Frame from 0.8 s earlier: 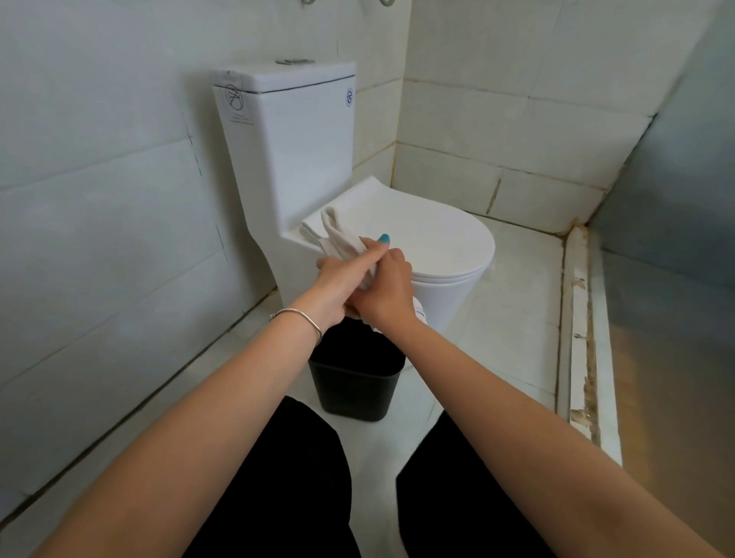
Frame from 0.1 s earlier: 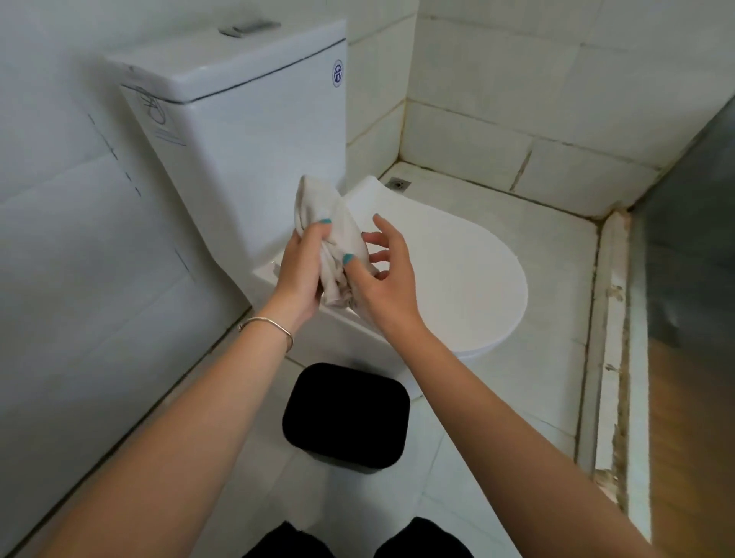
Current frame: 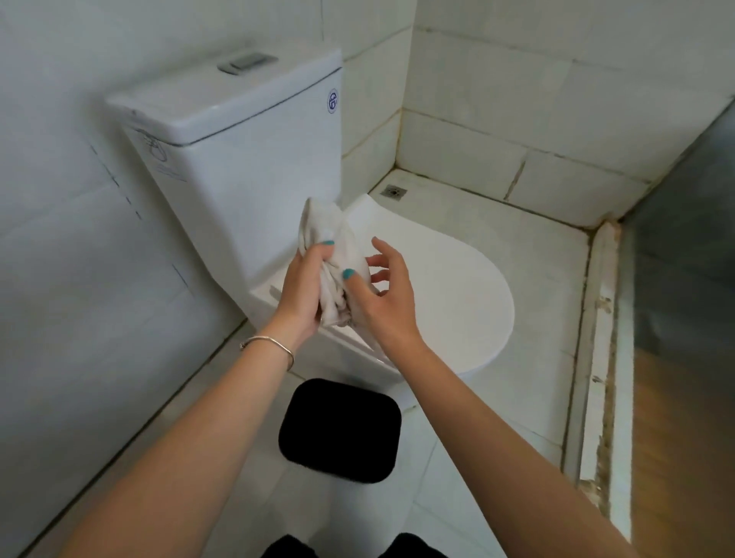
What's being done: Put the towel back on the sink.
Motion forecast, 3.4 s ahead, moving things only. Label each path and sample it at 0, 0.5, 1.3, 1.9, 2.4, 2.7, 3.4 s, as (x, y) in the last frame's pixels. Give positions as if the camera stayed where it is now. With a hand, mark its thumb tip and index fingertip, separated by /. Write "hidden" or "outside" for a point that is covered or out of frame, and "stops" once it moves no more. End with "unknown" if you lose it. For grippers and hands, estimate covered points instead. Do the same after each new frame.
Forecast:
white folded towel: (336, 262) (358, 75) hidden hidden hidden hidden hidden
left hand: (335, 250)/(343, 255) outside/(361, 68) unknown
right hand: (349, 274)/(369, 241) (368, 38)/(391, 42) unknown

